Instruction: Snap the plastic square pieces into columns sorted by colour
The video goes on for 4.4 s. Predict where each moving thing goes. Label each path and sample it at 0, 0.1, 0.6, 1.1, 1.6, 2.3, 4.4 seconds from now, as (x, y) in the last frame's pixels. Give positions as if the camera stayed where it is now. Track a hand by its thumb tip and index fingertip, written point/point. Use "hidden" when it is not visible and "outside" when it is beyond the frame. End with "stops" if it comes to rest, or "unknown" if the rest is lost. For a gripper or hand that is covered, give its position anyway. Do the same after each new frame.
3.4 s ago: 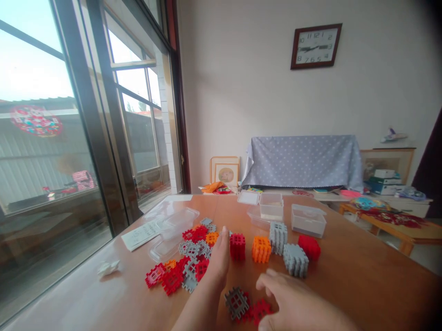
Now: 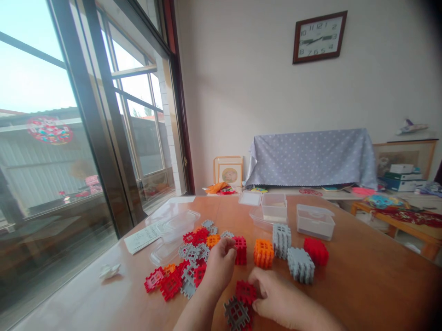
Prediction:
red square window piece: (246, 291) (247, 290) (249, 290) (257, 258) (243, 241) (241, 238) (241, 238)
grey square window piece: (237, 313) (237, 313) (237, 313) (237, 313) (237, 313) (237, 313) (249, 264)
left hand: (235, 252)/(238, 248) (236, 254)/(239, 251) (236, 257)/(239, 254) (239, 269)/(248, 247) (236, 256)/(235, 239) (234, 246)/(230, 235) (244, 251)/(245, 250)

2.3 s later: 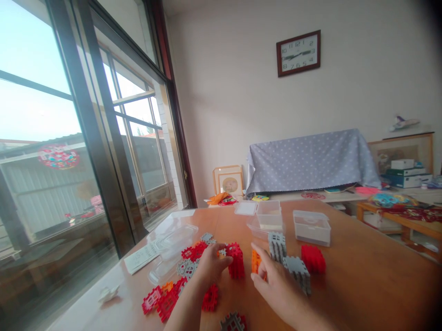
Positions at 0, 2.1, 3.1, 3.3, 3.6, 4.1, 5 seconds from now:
grey square window piece: (233, 324) (242, 277) (242, 271) (243, 271) (255, 249) (278, 232) (273, 235)
left hand: (230, 260)/(226, 247) (236, 264)/(238, 262) (238, 265)/(236, 257) (238, 263)/(236, 256) (233, 250)/(232, 252) (226, 244)/(226, 250) (222, 244)/(221, 249)
right hand: (258, 275)/(252, 245) (247, 269)/(242, 270) (251, 282)/(243, 258) (254, 285)/(245, 259) (261, 261)/(259, 241) (283, 237)/(283, 227) (246, 295)/(239, 285)

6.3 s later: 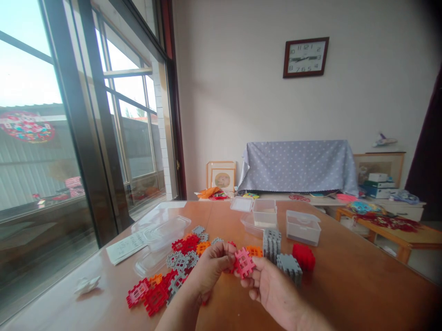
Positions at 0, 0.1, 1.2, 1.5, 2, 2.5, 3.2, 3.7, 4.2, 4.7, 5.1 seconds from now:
red square window piece: (244, 262) (239, 259) (246, 257) (226, 239) (230, 240) stops
left hand: (238, 260)/(236, 255) (234, 254)/(231, 251) (243, 269)/(242, 255) (225, 249)/(219, 237) (224, 255)/(222, 242) (225, 257)/(221, 241) (226, 283)/(230, 290) (225, 282)/(230, 286) (227, 274)/(230, 277) (209, 250)/(213, 244) (213, 251)/(215, 243)
right hand: (252, 258)/(244, 263) (253, 259)/(248, 263) (254, 256)/(251, 270) (254, 255)/(250, 266) (256, 253)/(256, 270) (256, 254)/(256, 269) (246, 297)/(246, 309) (246, 301)/(244, 308) (246, 301)/(243, 306) (247, 299)/(242, 302) (248, 299)/(238, 293)

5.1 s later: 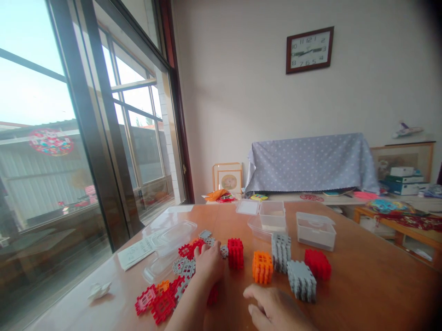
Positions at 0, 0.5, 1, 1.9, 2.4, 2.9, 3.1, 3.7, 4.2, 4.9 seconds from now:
grey square window piece: (224, 251) (224, 275) (258, 322) stops
grey square lattice piece: hidden hidden (209, 309) outside (194, 326) stops
left hand: (219, 257)/(221, 248) (215, 280)/(220, 273) (208, 273)/(205, 260) (256, 319)/(252, 310) (250, 280)/(252, 277) (253, 273)/(252, 259) (254, 274)/(252, 259) (255, 272)/(256, 257) (259, 275)/(260, 259) (234, 267)/(236, 248)
right hand: (256, 311)/(245, 303) (255, 311)/(250, 314) (256, 305)/(250, 309) (276, 287)/(278, 299) (283, 286)/(278, 287) (275, 283)/(271, 262) (271, 284)/(263, 269) (269, 284)/(259, 267) unknown

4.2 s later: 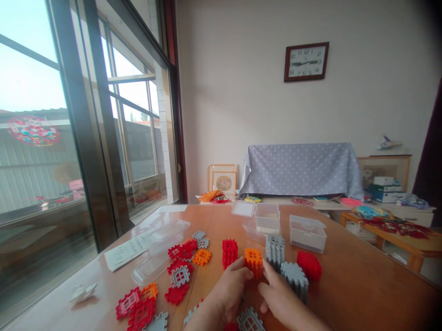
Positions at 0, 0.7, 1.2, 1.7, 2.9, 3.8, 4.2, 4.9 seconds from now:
grey square window piece: (250, 321) (250, 321) (250, 321) (250, 321) (251, 278) (250, 266) (250, 265) (278, 234)
left hand: (254, 276)/(255, 260) (230, 268)/(232, 249) (215, 260)/(216, 250) (230, 257)/(229, 248) (250, 269)/(250, 270) (249, 265)/(242, 263) (247, 266)/(241, 265) (241, 257)/(237, 261)

